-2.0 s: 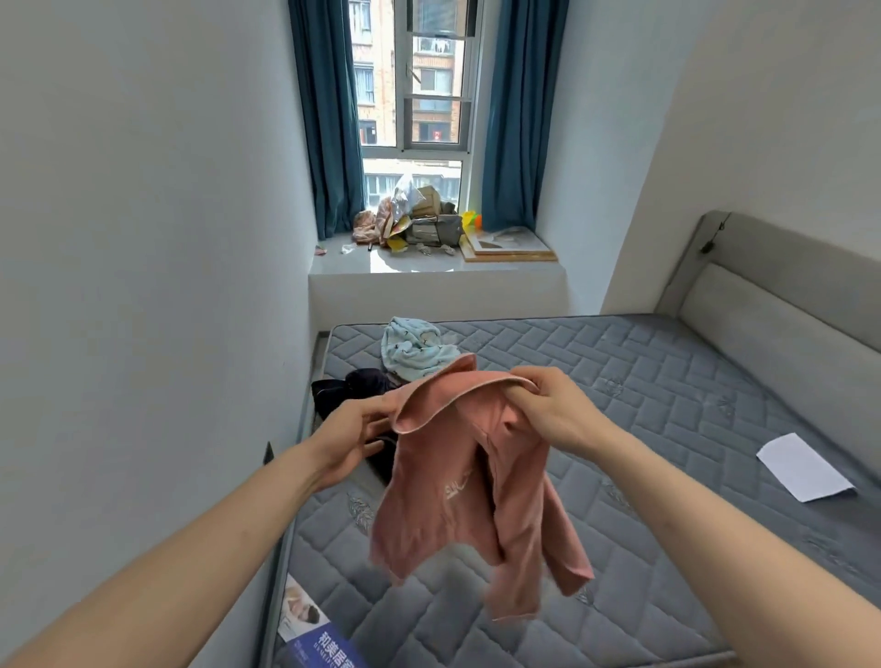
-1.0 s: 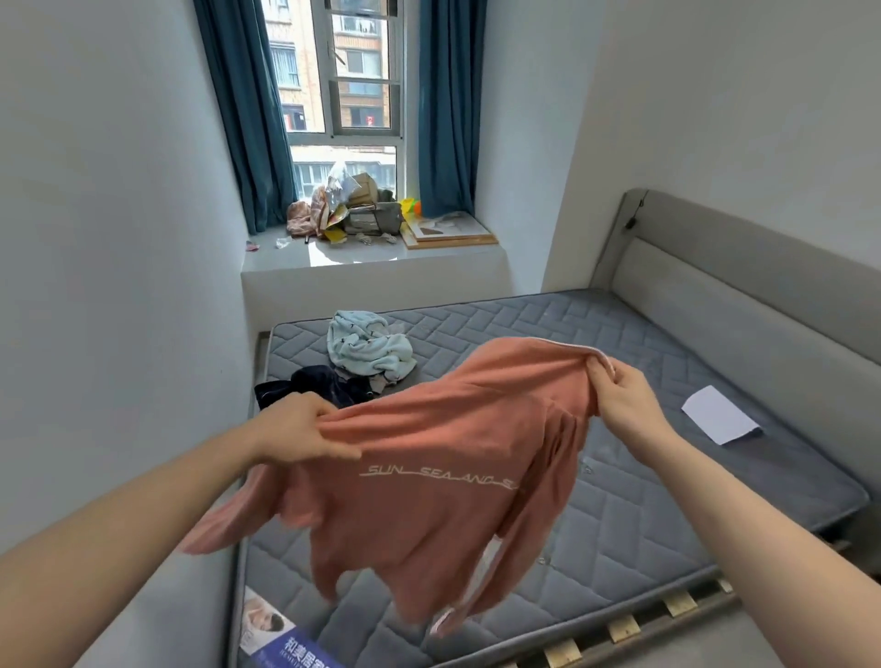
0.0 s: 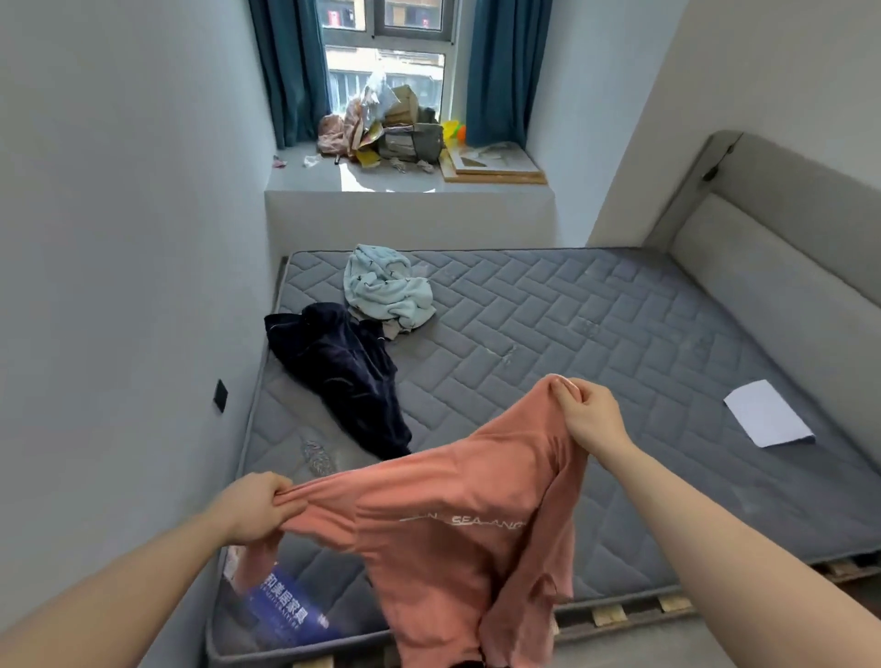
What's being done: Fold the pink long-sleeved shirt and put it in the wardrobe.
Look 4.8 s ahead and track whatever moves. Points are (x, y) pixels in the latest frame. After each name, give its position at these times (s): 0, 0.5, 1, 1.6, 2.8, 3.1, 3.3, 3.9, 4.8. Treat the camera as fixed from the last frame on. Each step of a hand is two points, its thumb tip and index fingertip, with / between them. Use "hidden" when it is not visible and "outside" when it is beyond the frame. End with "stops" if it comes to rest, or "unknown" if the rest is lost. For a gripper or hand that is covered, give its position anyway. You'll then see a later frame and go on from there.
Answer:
pink long-sleeved shirt: (461, 544) (428, 462) (427, 502) (445, 501) (438, 505) (432, 513) (428, 510) (437, 500) (449, 505)
left hand: (305, 508)/(277, 518) (319, 425)/(297, 435) (414, 511)/(413, 489) (434, 539)/(418, 496) (425, 538)/(416, 498) (340, 522)/(322, 506) (297, 532)/(251, 534) (432, 492)/(430, 474) (410, 582)/(408, 582)
right hand: (554, 382)/(548, 400) (478, 356)/(482, 370) (454, 535)/(474, 525) (562, 475)/(558, 479) (464, 512)/(470, 503) (466, 565)/(479, 544) (471, 551)/(470, 551) (501, 549)/(502, 548) (475, 549)/(478, 544)

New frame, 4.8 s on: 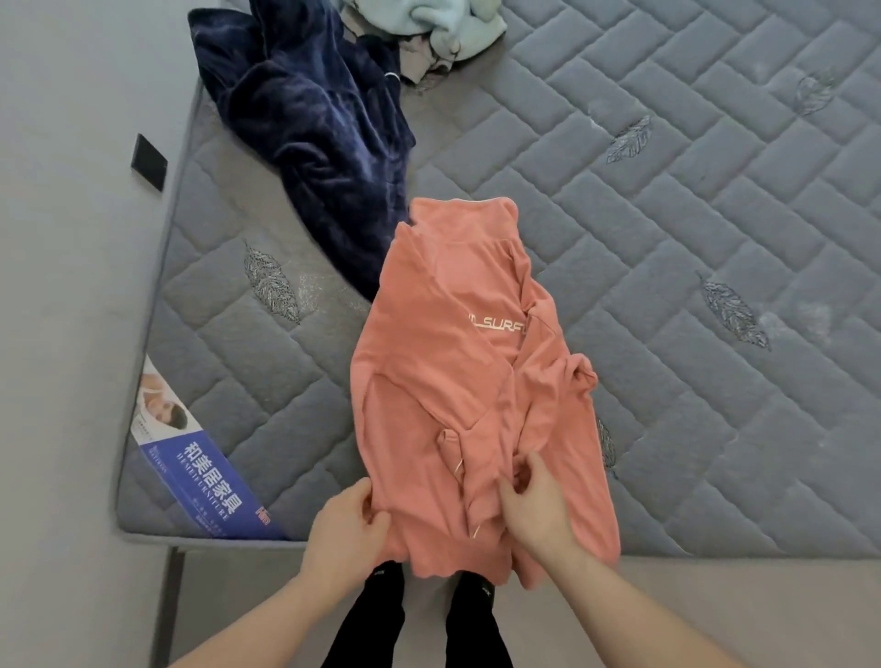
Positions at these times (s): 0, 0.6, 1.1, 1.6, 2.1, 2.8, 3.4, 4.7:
pink long-sleeved shirt: (468, 399) (494, 396) (499, 396) (485, 389) (487, 368) (499, 337) (498, 427) (499, 441)
left hand: (379, 516)/(374, 516) (509, 526)/(520, 480) (474, 550)/(434, 522) (473, 533)/(445, 535) (427, 247)/(426, 249) (477, 228)/(464, 227) (444, 411)/(470, 406) (477, 530)/(479, 532)
right hand: (501, 478)/(507, 474) (526, 500)/(517, 498) (574, 546)/(598, 548) (507, 560)/(522, 565) (540, 292)/(559, 297) (552, 240)/(526, 229) (560, 421)/(553, 410) (534, 514)/(544, 517)

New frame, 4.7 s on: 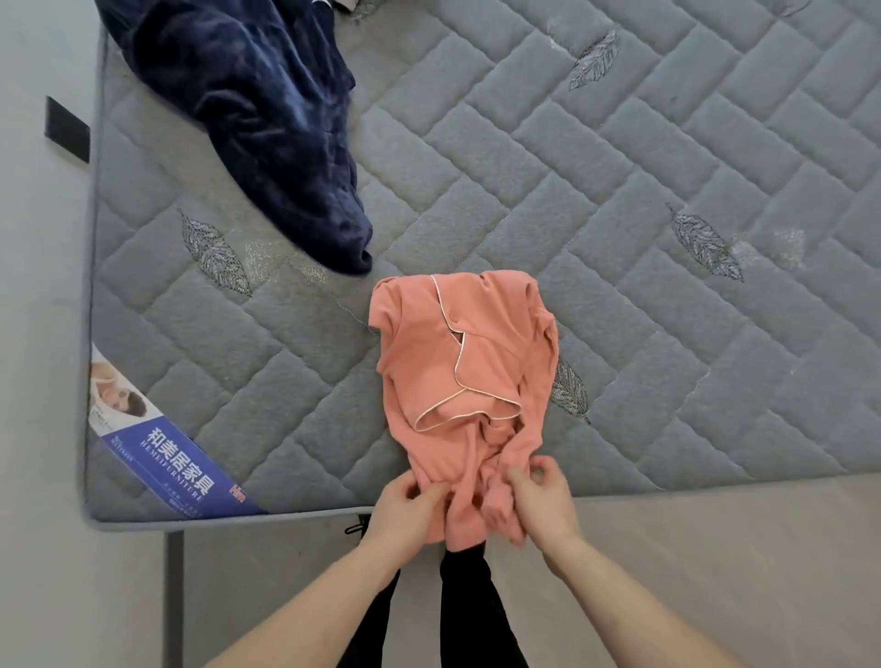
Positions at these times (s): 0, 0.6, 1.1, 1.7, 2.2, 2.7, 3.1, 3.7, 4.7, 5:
pink long-sleeved shirt: (465, 399) (465, 313) (454, 315) (454, 332) (454, 326) (455, 353) (456, 454) hidden hidden hidden
left hand: (446, 489)/(449, 490) (442, 296)/(407, 266) (434, 322)/(418, 284) (448, 306)/(442, 265) (428, 249)/(408, 251) (434, 331)/(421, 326) (439, 399)/(454, 400) unknown
right hand: (504, 468)/(513, 470) (503, 316)/(523, 279) (494, 319)/(491, 294) (481, 344)/(502, 322) (492, 333)/(547, 321) (494, 352)/(501, 361) (528, 434)/(550, 372) unknown

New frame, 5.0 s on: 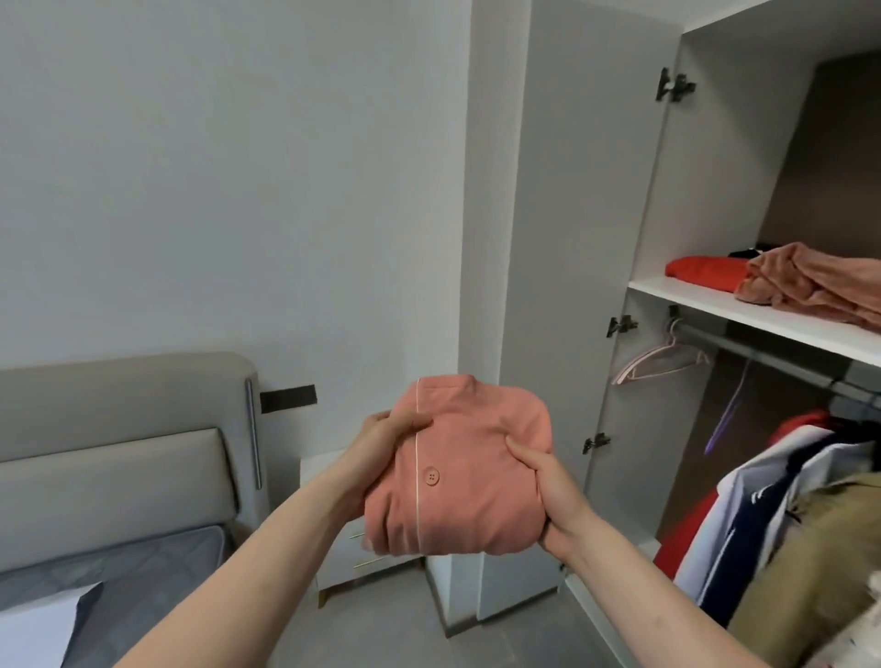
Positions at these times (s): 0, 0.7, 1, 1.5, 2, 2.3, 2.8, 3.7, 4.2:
pink long-sleeved shirt: (461, 468) (512, 347) (552, 313) (710, 262) outside outside outside outside outside
left hand: (434, 425)/(420, 424) (498, 334)/(484, 316) (533, 303)/(525, 288) (686, 253)/(672, 247) outside/(874, 239) outside outside (853, 317)/(867, 293) (764, 319)/(783, 294)
right hand: (500, 444)/(486, 442) (548, 338)/(544, 339) (587, 304)/(584, 306) (756, 253)/(749, 254) outside outside outside outside outside

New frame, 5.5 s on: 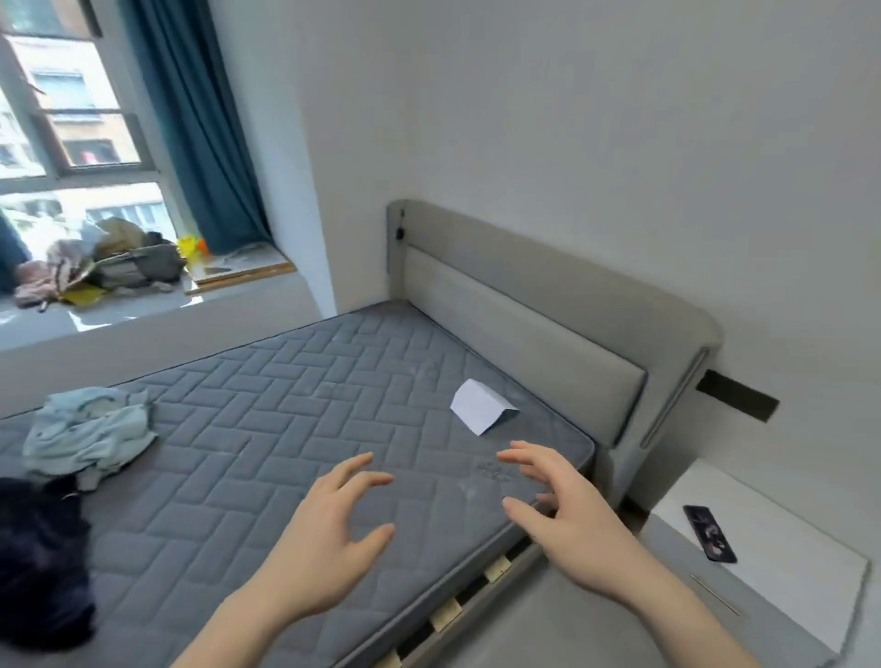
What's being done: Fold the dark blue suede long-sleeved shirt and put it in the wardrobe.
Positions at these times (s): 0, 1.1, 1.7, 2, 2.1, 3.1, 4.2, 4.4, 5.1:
dark blue suede long-sleeved shirt: (38, 562) (38, 562) (38, 562) (38, 562) (38, 562) (38, 562) outside outside outside
left hand: (392, 529)/(396, 482) outside outside (34, 616)/(44, 602) (67, 609)/(71, 598) (63, 637)/(66, 624) outside outside outside
right hand: (506, 498)/(497, 458) (43, 534)/(25, 519) (26, 534)/(15, 518) (60, 542)/(54, 524) (74, 551)/(68, 535) (82, 586)/(78, 572) outside outside outside

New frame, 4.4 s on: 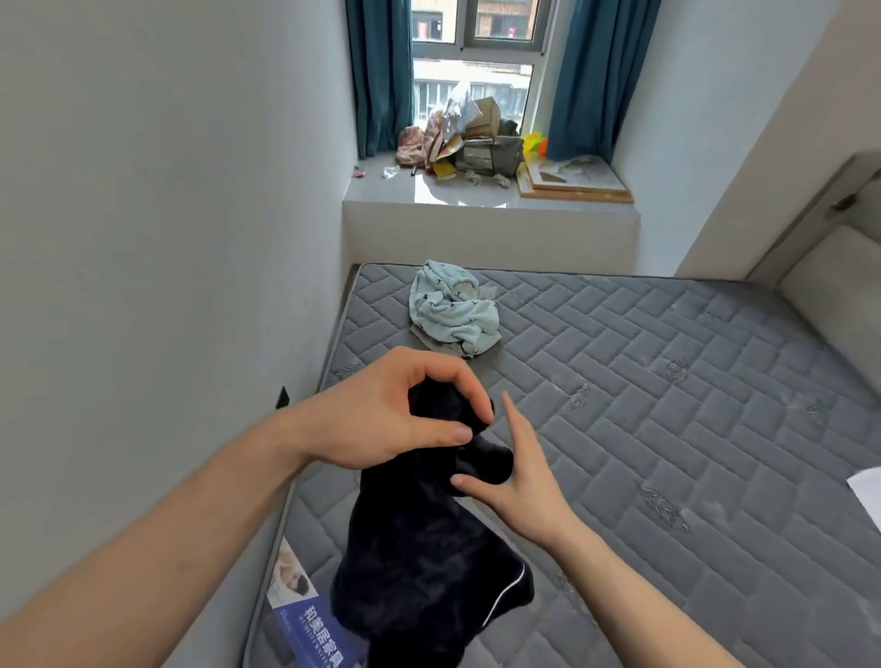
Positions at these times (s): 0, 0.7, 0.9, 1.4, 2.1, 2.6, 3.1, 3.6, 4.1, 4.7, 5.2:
dark blue suede long-sleeved shirt: (424, 544) (492, 499) (503, 506) (461, 531) outside outside (480, 524) (453, 503) (452, 528) (453, 531) (452, 544)
left hand: (475, 424)/(492, 413) (362, 409)/(378, 413) (383, 405)/(372, 416) (372, 387)/(378, 397) (318, 581)/(250, 651) (331, 604)/outside (389, 371)/(360, 384) (381, 508)/(374, 497) (383, 564)/(338, 559) (366, 628)/(352, 656) (354, 646)/(344, 654)
right hand: (453, 479)/(499, 396) (558, 406)/(579, 429) (589, 432)/(626, 455) (632, 536)/(624, 527) (668, 643)/outside outside (588, 414)/(610, 415) (551, 552)/(571, 539) (543, 558)/(579, 545) (652, 528)/(657, 530) (537, 588)/(552, 587)

